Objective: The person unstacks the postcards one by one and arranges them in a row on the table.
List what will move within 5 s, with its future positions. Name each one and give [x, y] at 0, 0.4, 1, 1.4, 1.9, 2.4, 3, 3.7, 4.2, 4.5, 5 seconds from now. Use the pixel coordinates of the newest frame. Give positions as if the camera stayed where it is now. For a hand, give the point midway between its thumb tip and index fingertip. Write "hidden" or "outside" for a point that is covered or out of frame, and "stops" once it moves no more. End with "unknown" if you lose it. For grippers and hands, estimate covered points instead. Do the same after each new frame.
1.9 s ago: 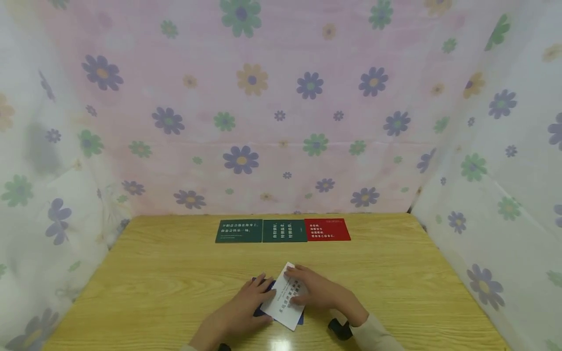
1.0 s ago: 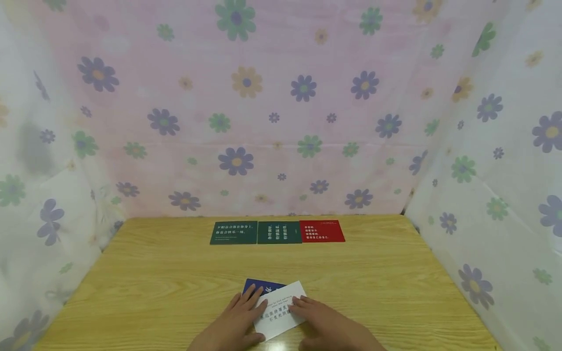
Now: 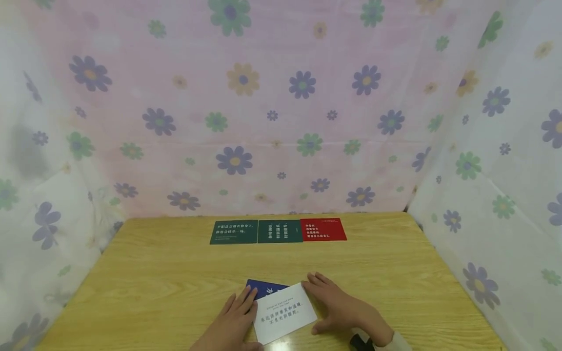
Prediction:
white postcard: [284, 313] [284, 313] [285, 313] [287, 314] [287, 315] [287, 319] [287, 322] [288, 323] [290, 320] [292, 317] [304, 307]
left hand: [257, 327] [257, 326] [253, 321] [253, 321] [256, 320] [256, 324] [255, 327] [257, 326] [259, 326] [261, 322] [270, 311]
right hand: [299, 308] [299, 308] [299, 307] [303, 310] [303, 311] [302, 314] [304, 318] [305, 316] [307, 314] [311, 311] [324, 303]

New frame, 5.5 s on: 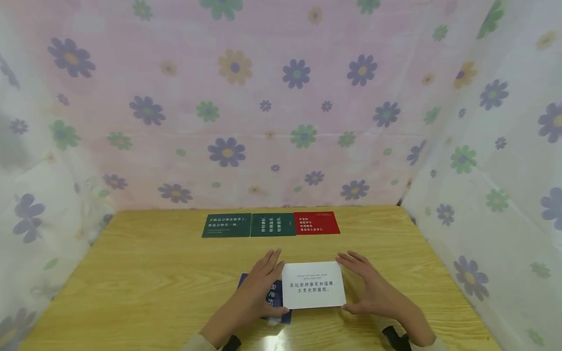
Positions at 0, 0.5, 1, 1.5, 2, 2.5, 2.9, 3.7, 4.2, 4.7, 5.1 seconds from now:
white postcard: [313, 285] [329, 270] [337, 254] [339, 241] [346, 231] [355, 225] stops
left hand: [280, 285] [298, 269] [309, 253] [314, 239] [323, 231] [332, 225] [335, 225] [335, 226] [336, 224] [316, 245] [281, 270]
right hand: [334, 282] [349, 270] [354, 257] [355, 242] [360, 232] [367, 226] [370, 224] [369, 222] [369, 223] [358, 244] [322, 273]

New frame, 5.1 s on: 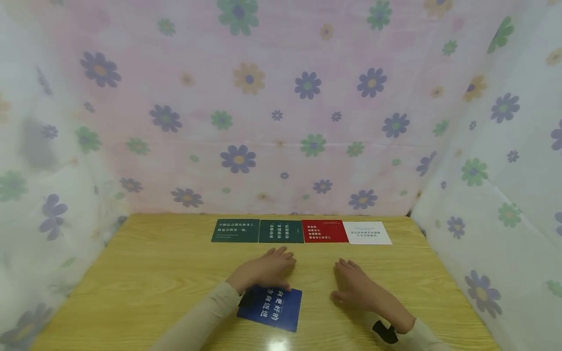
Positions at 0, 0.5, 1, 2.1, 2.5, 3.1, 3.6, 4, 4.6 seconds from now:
left hand: [288, 276] [248, 296] [248, 300] [245, 298] [245, 298] [244, 298] [246, 298] [244, 301] [238, 305]
right hand: [329, 280] [298, 307] [292, 312] [290, 313] [289, 313] [290, 312] [290, 316] [290, 311] [287, 312]

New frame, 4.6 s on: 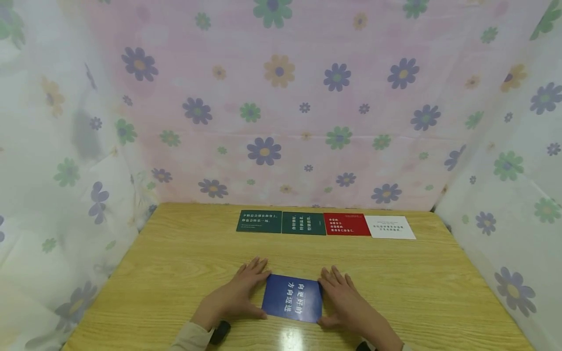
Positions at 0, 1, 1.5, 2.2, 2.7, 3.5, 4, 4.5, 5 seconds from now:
blue postcard: [292, 298] [292, 302] [293, 303] [294, 301] [293, 303] [292, 301] [289, 294] [284, 287] [277, 276]
left hand: [265, 293] [264, 296] [264, 300] [264, 299] [263, 298] [263, 297] [258, 294] [252, 286] [245, 278]
right hand: [312, 301] [311, 308] [313, 305] [312, 304] [313, 304] [308, 301] [306, 293] [302, 285] [295, 275]

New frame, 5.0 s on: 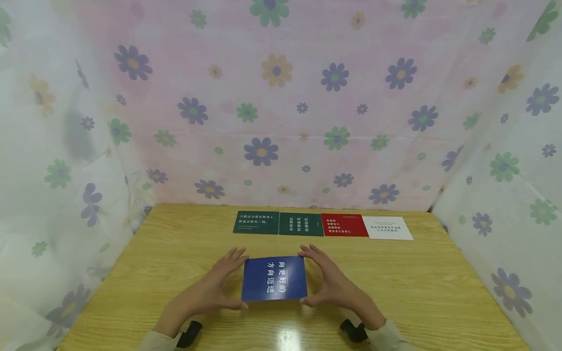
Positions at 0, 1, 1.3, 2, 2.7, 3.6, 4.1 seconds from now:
blue postcard: [275, 278] [255, 267] [247, 263] [230, 253] [216, 243] [212, 226] [212, 222]
left hand: [242, 280] [224, 267] [218, 263] [203, 255] [190, 246] [188, 228] [189, 222]
right hand: [293, 277] [274, 265] [266, 260] [248, 250] [232, 239] [227, 224] [226, 220]

